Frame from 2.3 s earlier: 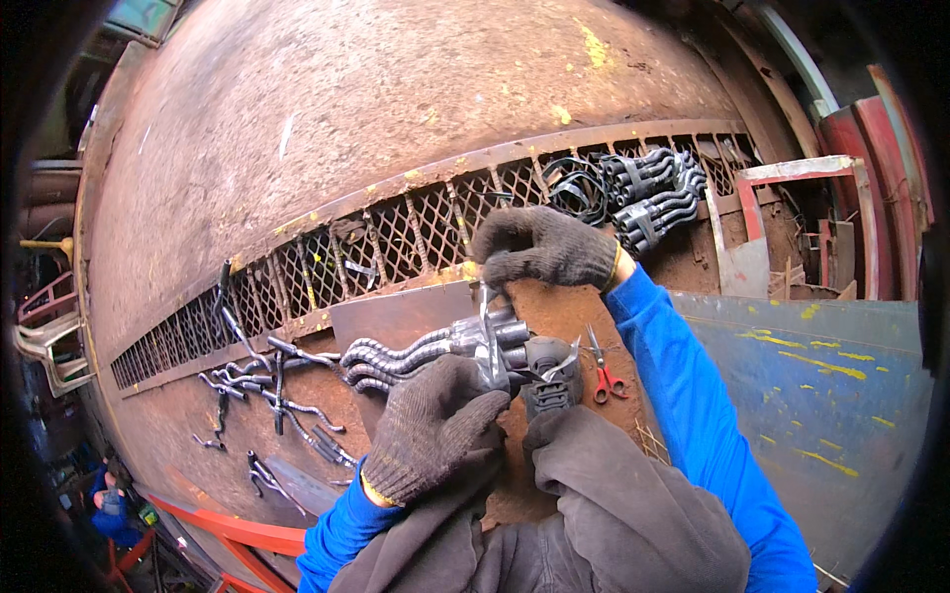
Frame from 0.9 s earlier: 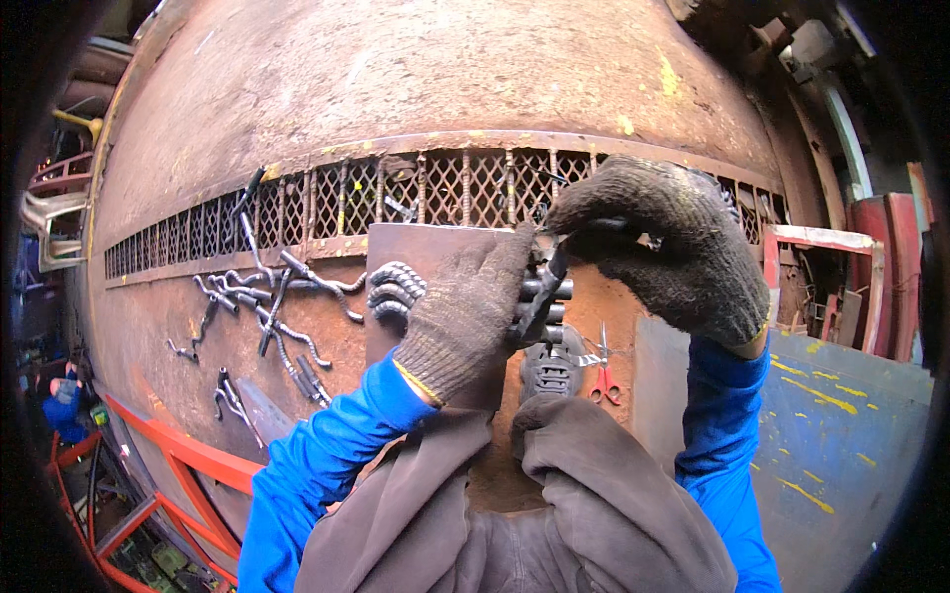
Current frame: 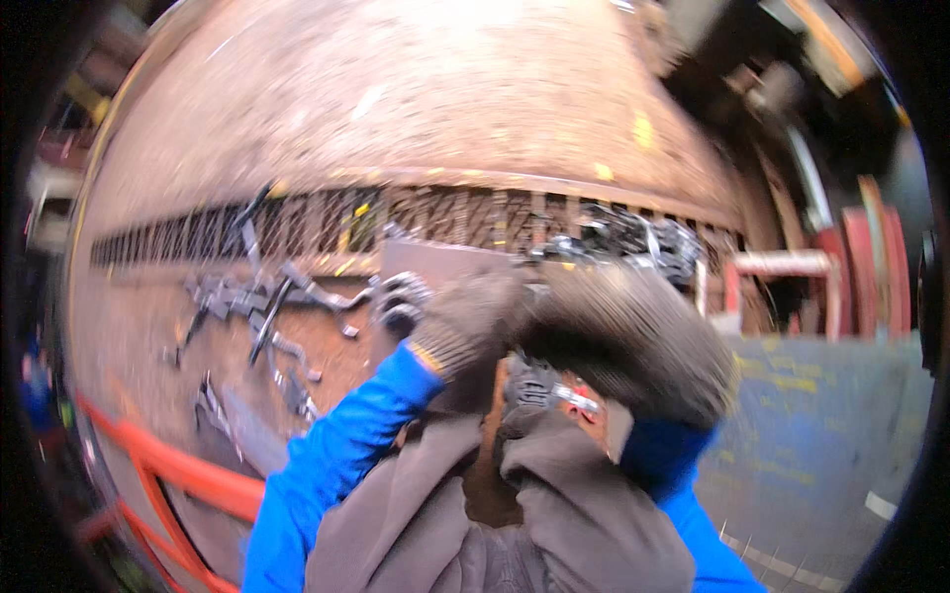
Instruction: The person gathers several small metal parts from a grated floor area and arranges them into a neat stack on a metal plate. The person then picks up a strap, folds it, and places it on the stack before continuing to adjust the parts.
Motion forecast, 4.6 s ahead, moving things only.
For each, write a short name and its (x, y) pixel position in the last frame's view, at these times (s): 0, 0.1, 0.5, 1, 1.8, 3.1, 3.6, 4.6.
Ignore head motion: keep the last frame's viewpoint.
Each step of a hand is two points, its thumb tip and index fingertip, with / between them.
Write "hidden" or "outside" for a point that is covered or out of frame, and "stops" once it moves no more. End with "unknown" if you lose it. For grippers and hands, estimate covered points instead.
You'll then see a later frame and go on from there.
bundle of bent metal rods: (442, 308) (469, 302) (463, 291) (457, 278) (482, 282) (465, 285) (466, 290) (474, 286)
long black strap: (536, 273) (534, 272) (634, 83) (601, 133) (541, 222) (521, 218) (546, 276) (521, 320)
left hand: (507, 320)/(517, 283) (495, 318)/(498, 287) (483, 282)/(488, 270) (509, 276)/(514, 267) (511, 297)/(522, 244) (523, 305)/(525, 233) (519, 323)/(541, 249) (500, 299)/(527, 257)
right hand: (553, 380)/(527, 337) (527, 275)/(513, 238) (514, 171)/(511, 149) (539, 175)/(538, 163) (548, 189)/(565, 171) (531, 178)/(553, 166) (517, 176)/(534, 140) (509, 378)/(517, 372)

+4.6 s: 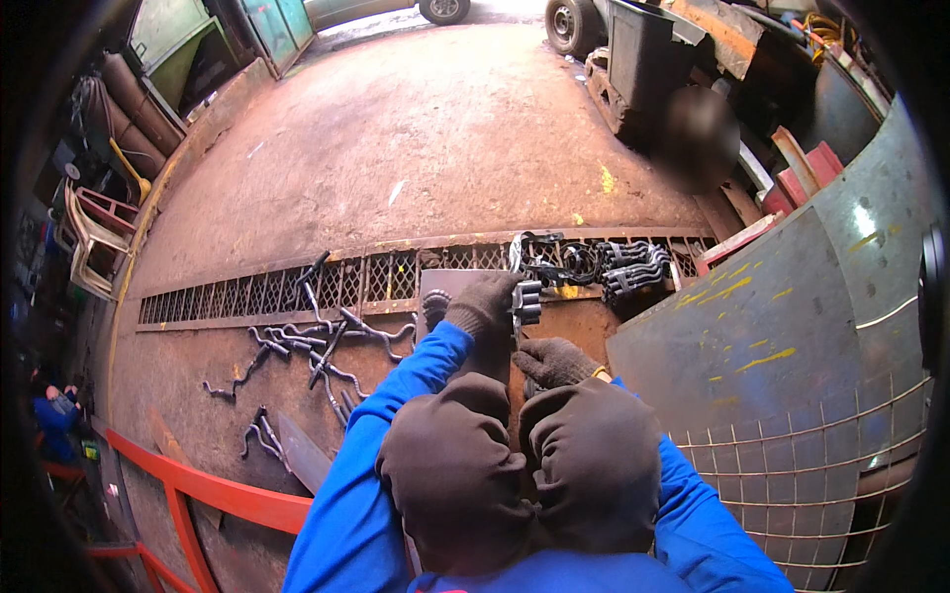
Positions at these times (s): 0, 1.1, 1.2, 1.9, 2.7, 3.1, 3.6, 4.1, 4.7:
long black strap: (518, 314) (518, 259) (519, 258) (516, 252) (524, 300) (515, 293) (521, 292) (505, 312) (518, 276)
left hand: (504, 311)/(518, 277) (510, 318)/(514, 278) (512, 320)/(516, 279) (520, 326)/(514, 285) (516, 324)/(518, 277) (514, 279)/(516, 259) (525, 242)/(529, 253) (523, 266)/(526, 260) (504, 329)/(491, 267)
right hand: (516, 357)/(523, 359) (515, 329)/(512, 343) (516, 330)/(513, 344) (527, 299)/(520, 291) (549, 347)/(541, 334) (536, 349)/(533, 341) (523, 364)/(521, 349) (516, 387)/(512, 378) (545, 313)/(557, 291)

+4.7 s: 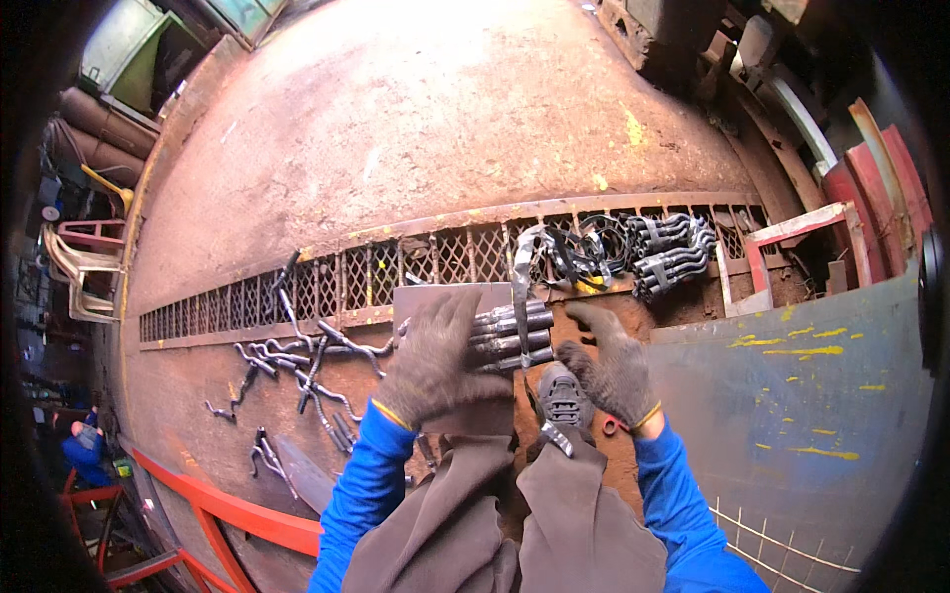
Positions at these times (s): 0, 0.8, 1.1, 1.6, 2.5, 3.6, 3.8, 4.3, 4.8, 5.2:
bundle of bent metal rods: (478, 335) (475, 349) (473, 355) (472, 353) (471, 355) (475, 349) (479, 346) (468, 346) (465, 351) (472, 360)
long black strap: (521, 296) (502, 302) (497, 306) (490, 312) (488, 313) (486, 313) (490, 312) (473, 305) (487, 300) (507, 322)
left hand: (503, 370)/(483, 286) (490, 354)/(496, 311) (504, 363)/(503, 306) (494, 360)/(503, 300) (502, 322)/(502, 309) (482, 292)/(526, 311) (502, 295)/(530, 311) (507, 357)/(498, 312) (508, 332)/(501, 319) (519, 365)/(507, 325)
right hand: (558, 352)/(575, 312) (526, 377)/(529, 301) (541, 333)/(530, 310) (532, 307)/(523, 305) (523, 308)/(517, 306) (530, 311)/(514, 308) (556, 292)/(524, 300) (529, 371)/(532, 323) (530, 370)/(536, 329) (548, 322)/(546, 291)

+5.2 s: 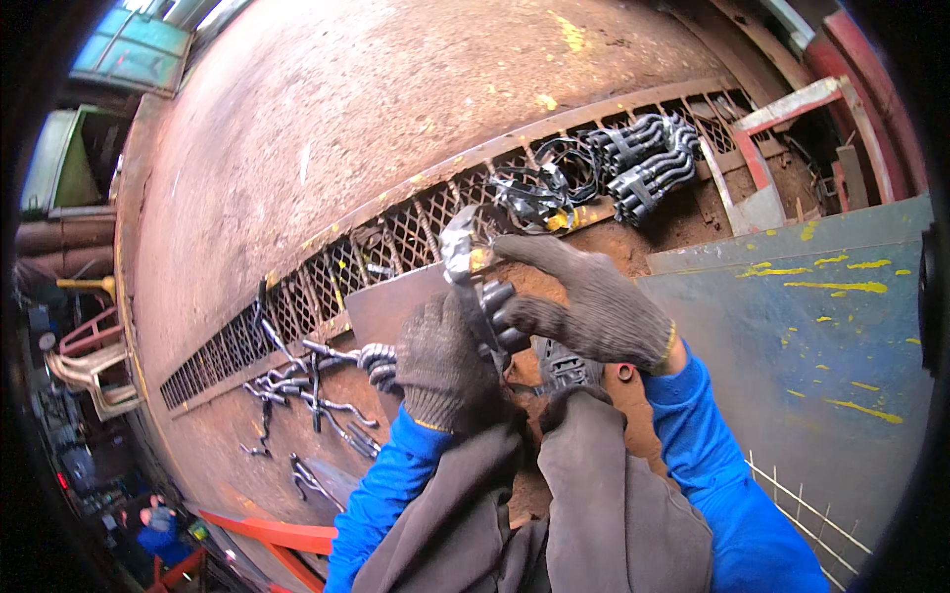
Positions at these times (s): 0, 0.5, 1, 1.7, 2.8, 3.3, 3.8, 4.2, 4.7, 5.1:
bundle of bent metal rods: (454, 341) (452, 332) (454, 318) (463, 300) (468, 289) (468, 286) (462, 293) stops
long black strap: (469, 299) (501, 278) (480, 253) (465, 239) (463, 259) (487, 298) (513, 356) (483, 320) (417, 270) (495, 291)
left hand: (498, 341)/(471, 302) (498, 320)/(483, 273) (499, 312)/(473, 264) (509, 297)/(480, 248) (498, 285)/(486, 248) (501, 274)/(483, 241) (528, 303)/(482, 255) (527, 315)/(487, 260) (524, 285)/(496, 248) (521, 294)/(481, 254)
right hand: (500, 304)/(494, 261) (516, 227)/(500, 224) (495, 246)/(482, 265) (411, 193)/(414, 197) (455, 241)/(433, 221) (497, 299)/(487, 277) (513, 337)/(501, 312) (471, 199)/(477, 227) (479, 326)/(445, 312) (500, 343)/(542, 297)

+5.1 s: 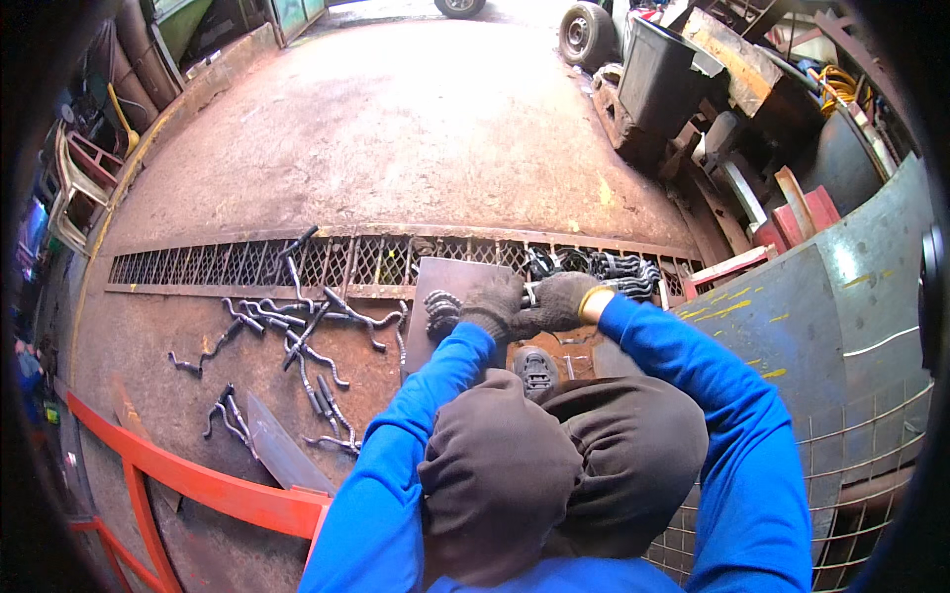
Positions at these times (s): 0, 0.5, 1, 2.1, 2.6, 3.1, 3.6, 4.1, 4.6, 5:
long black strap: (531, 294) (536, 296) (541, 289) (528, 305) (513, 308) (538, 293) (533, 301) (557, 321) (552, 294) (545, 293)
left hand: (528, 319)/(514, 284) (529, 330)/(521, 287) (526, 326)/(523, 290) (517, 332)/(511, 289) (501, 326)/(504, 287) (506, 324)/(509, 288) (510, 326)/(507, 288) (530, 322)/(528, 280) stops
right hand: (523, 324)/(552, 313) (528, 318)/(551, 310) (536, 265)/(560, 274) (545, 266)/(537, 290) (533, 277)/(522, 297) (543, 290)/(543, 280) (529, 319)/(542, 299) (581, 301)/(549, 321) (539, 322)/(544, 294) (546, 300)/(550, 295)

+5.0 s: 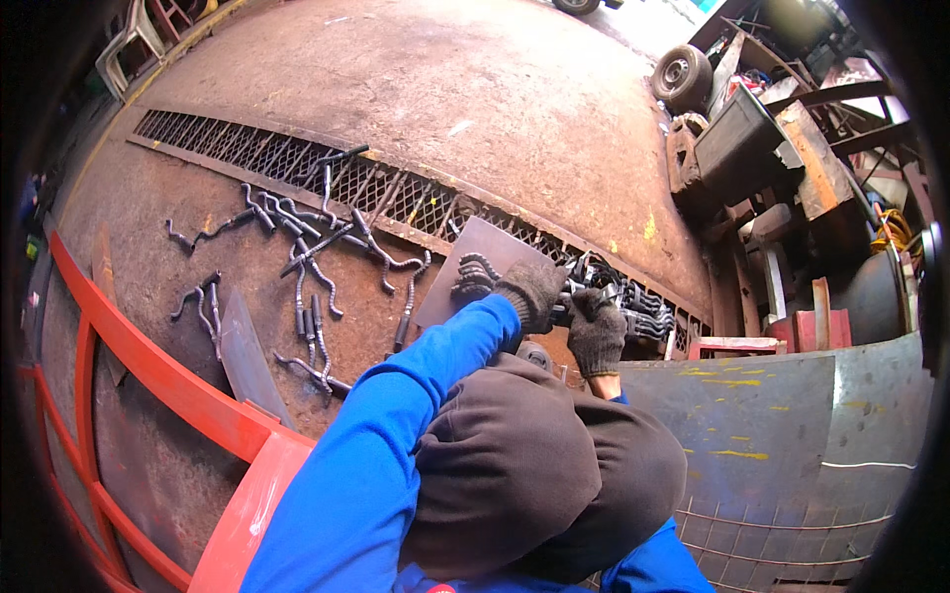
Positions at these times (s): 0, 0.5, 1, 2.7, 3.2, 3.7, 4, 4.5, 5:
bundle of bent metal rods: (517, 289) (515, 289) (518, 285) (515, 296) (510, 298) (505, 294) (503, 298) (497, 295) (496, 294)
long black strap: (573, 296) (568, 288) (581, 269) (601, 294) (591, 311) (576, 307) (560, 302) (553, 315) (548, 325)
right hand: (571, 304)/(577, 301) (570, 265)/(591, 273) (588, 302)/(597, 302) (638, 265)/(621, 281) (606, 300)/(617, 278) (605, 281)/(590, 294) (662, 292)/(639, 283) (560, 330)/(564, 329) (555, 339)/(551, 329)

